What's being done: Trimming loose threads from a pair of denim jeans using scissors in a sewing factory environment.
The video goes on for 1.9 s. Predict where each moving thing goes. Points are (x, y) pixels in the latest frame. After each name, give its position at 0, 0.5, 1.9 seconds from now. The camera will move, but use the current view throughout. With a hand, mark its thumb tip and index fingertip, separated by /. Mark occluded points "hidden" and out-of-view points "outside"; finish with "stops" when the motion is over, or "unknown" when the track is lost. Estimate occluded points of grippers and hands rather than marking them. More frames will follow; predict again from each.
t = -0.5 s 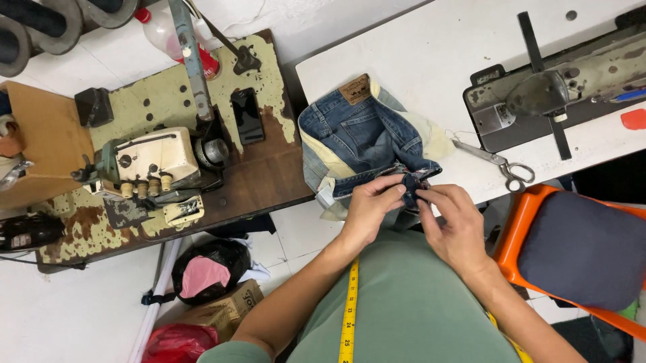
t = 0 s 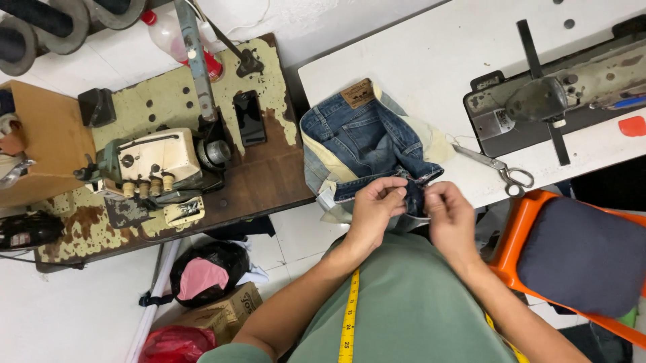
blue denim jeans: (371, 151) (367, 152) (389, 156)
left hand: (402, 190)/(404, 181) (387, 185)/(393, 182) (358, 125)/(343, 136)
right hand: (433, 193)/(426, 197) (425, 199)/(431, 216) (389, 155)/(386, 144)

